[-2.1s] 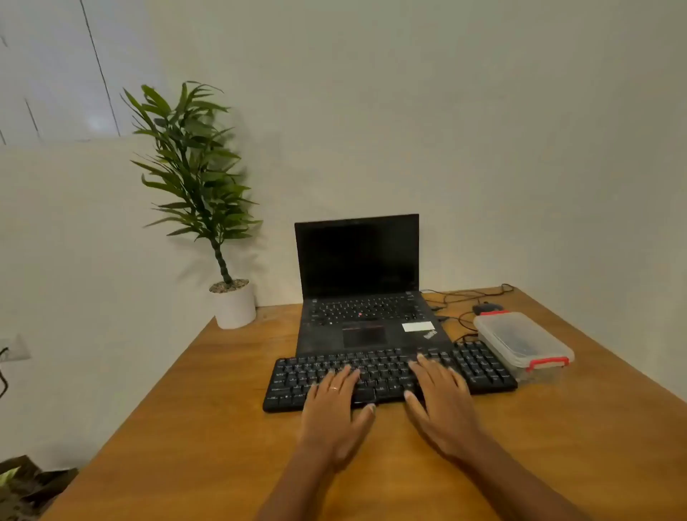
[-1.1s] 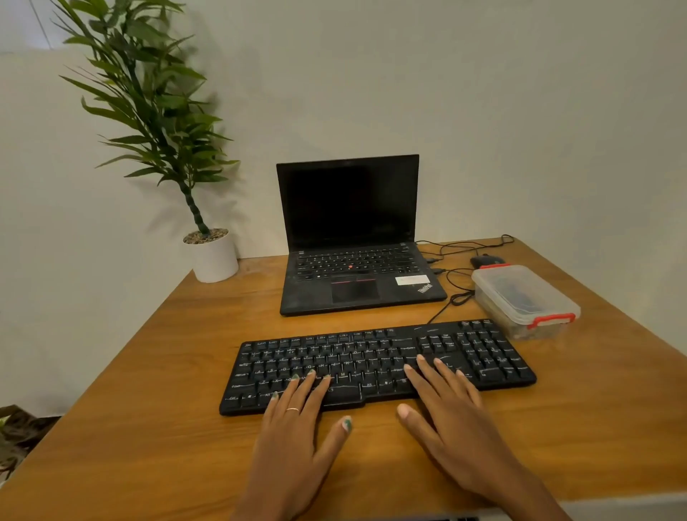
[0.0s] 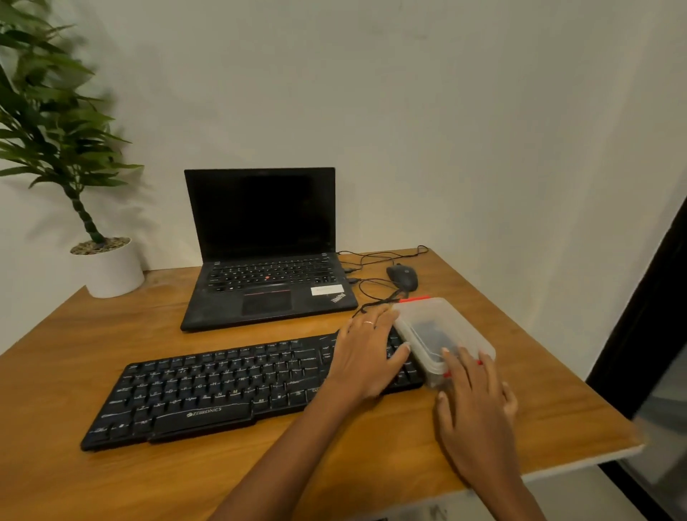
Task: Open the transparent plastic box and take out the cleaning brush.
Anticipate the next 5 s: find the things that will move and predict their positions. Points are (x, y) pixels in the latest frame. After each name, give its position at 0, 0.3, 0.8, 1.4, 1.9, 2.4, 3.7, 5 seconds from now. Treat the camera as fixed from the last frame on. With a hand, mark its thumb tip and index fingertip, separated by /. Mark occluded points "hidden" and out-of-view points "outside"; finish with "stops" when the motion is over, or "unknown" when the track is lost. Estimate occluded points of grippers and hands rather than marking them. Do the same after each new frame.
transparent plastic lid: (443, 331) (454, 330) (449, 333) (449, 332) (442, 329) (441, 328) (492, 332) (497, 337)
left hand: (411, 339)/(399, 303) (423, 302)/(420, 290) (413, 295)/(412, 314) (417, 291)/(410, 305) (434, 345)/(402, 308) (444, 376)/(415, 328) (452, 378)/(427, 338) (455, 396)/(431, 357)
right hand: (440, 396)/(444, 355) (440, 404)/(443, 356) (453, 398)/(447, 353) (450, 396)/(445, 354) (432, 378)/(461, 347) (431, 363)/(473, 325) (493, 355)/(524, 341) (424, 335)/(445, 301)

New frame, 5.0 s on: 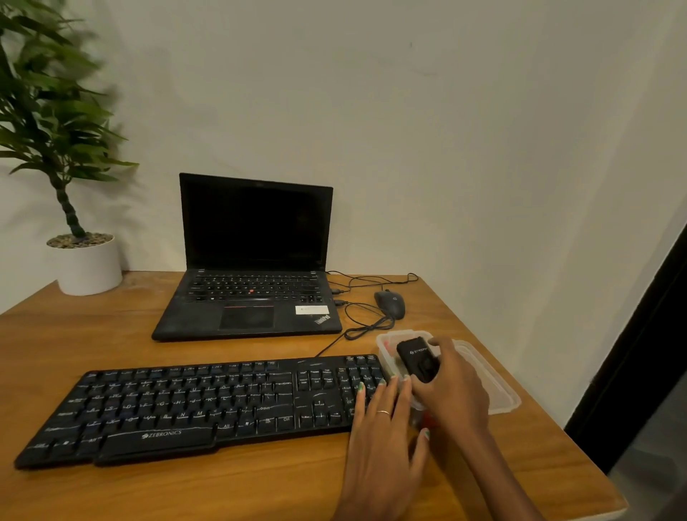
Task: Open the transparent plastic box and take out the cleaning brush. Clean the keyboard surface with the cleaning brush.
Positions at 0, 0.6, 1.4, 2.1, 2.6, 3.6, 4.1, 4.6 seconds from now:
black external keyboard: (220, 405) (219, 406) (157, 398) stops
black cleaning brush: (419, 361) (436, 388) (368, 415) (378, 413) (368, 409) (333, 427) (357, 420) (361, 418)
left hand: (432, 440)/(411, 393) (412, 439)/(398, 403) (344, 413)/(339, 393) (344, 406)/(345, 402) (357, 424)/(341, 411) (333, 393)/(339, 360) (362, 413)/(361, 353) (334, 345)/(344, 311)
right hand: (405, 369)/(430, 336) (422, 402)/(431, 363) (363, 405)/(378, 378) (375, 410)/(382, 385) (369, 420)/(378, 387) (335, 431)/(337, 400) (349, 423)/(376, 375) (363, 400)/(364, 386)

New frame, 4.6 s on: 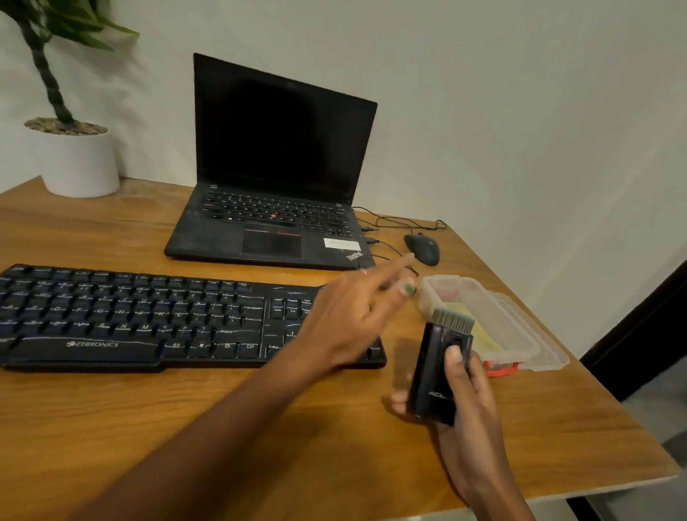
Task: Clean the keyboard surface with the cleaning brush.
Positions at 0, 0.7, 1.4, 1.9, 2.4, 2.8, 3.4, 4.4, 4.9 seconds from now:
black cleaning brush: (441, 366) (438, 320) (381, 267) (376, 263) (381, 269) (379, 270) (380, 286) (395, 281) (391, 298)
left hand: (412, 280)/(412, 243) (352, 349)/(336, 272) (348, 359)/(333, 266) stops
right hand: (446, 347)/(430, 331) (434, 319)/(442, 293) (363, 251)/(382, 235) (362, 249)/(376, 243) (365, 248)/(379, 241) (364, 254)/(376, 253) (361, 270)/(372, 267) (378, 265)/(392, 263) (372, 279)/(385, 276)

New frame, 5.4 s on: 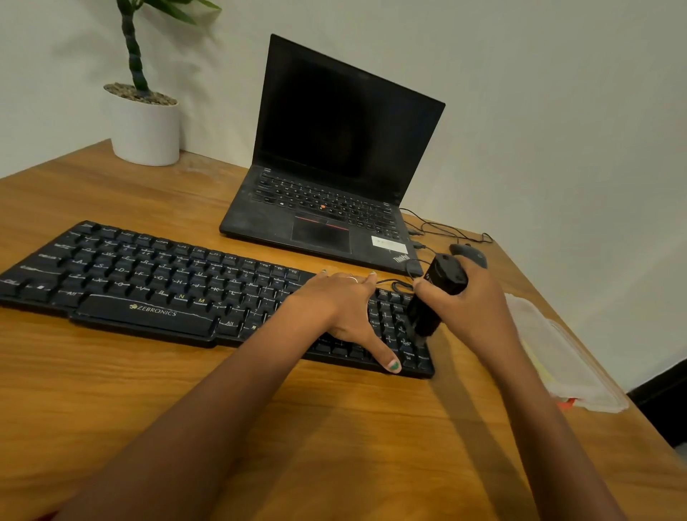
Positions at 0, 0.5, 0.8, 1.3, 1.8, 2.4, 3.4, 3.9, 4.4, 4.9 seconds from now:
black cleaning brush: (435, 297) (452, 332) (432, 282) (443, 315) (431, 289) (421, 265) (417, 265) (426, 277) (418, 270) (420, 271)
right hand: (412, 274)/(430, 270) (428, 309)/(443, 304) (415, 262)/(429, 259) (425, 293)/(438, 295) (416, 268)/(426, 272) (409, 246)/(419, 250) (403, 244)/(412, 245) (418, 247)/(430, 249) (408, 249)/(417, 262) (411, 246)/(421, 254)

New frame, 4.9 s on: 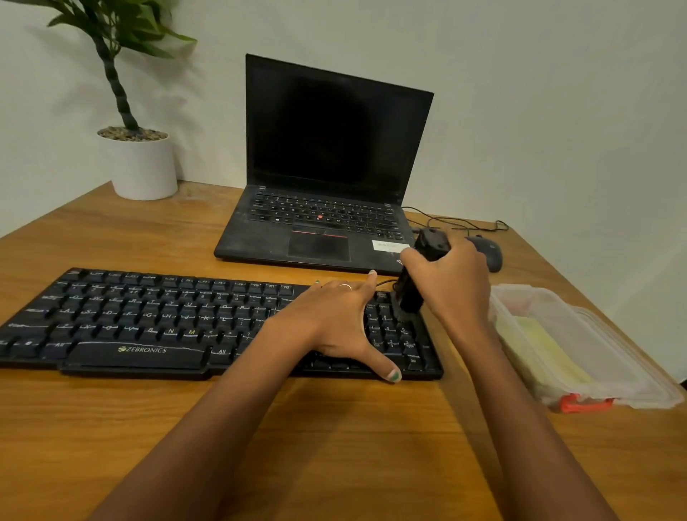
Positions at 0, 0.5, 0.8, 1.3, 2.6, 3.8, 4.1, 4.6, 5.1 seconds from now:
black cleaning brush: (419, 273) (410, 280) (413, 274) (410, 295) (419, 302) (420, 317) (419, 316) (426, 301) (424, 314)
right hand: (405, 248)/(417, 255) (389, 257)/(400, 268) (395, 245)/(403, 256) (389, 263)/(400, 275) (392, 270)/(408, 272) (381, 296)/(389, 284) (382, 287)/(395, 279) (390, 276)/(399, 269) (384, 291)/(395, 284)

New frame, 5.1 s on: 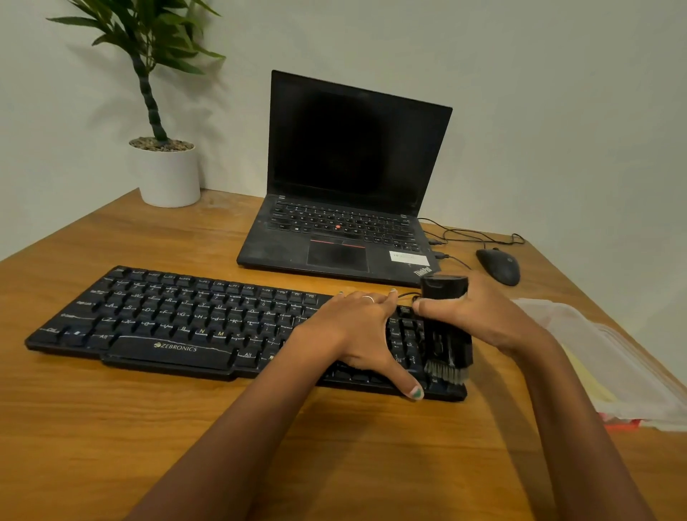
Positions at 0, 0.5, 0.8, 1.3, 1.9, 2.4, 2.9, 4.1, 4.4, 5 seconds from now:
black cleaning brush: (445, 327) (452, 317) (454, 300) (451, 317) (437, 326) (454, 313) (462, 333) (425, 291) (418, 278) (418, 292)
left hand: (417, 388)/(402, 284) (416, 384)/(400, 286) (416, 383)/(398, 284) (415, 382)/(397, 284) (416, 383)/(398, 284) (417, 384)/(399, 284) (417, 382)/(399, 283) (417, 382)/(393, 275) (404, 377)/(379, 270) (404, 382)/(382, 274)
right hand: (406, 302)/(416, 296) (414, 285)/(428, 278) (421, 268)/(433, 270) (414, 281)/(429, 274) (399, 294)/(414, 289) (434, 280)/(444, 291) (435, 301)/(446, 306) (403, 263)/(416, 265) (400, 251)/(410, 258) (393, 263)/(408, 264)

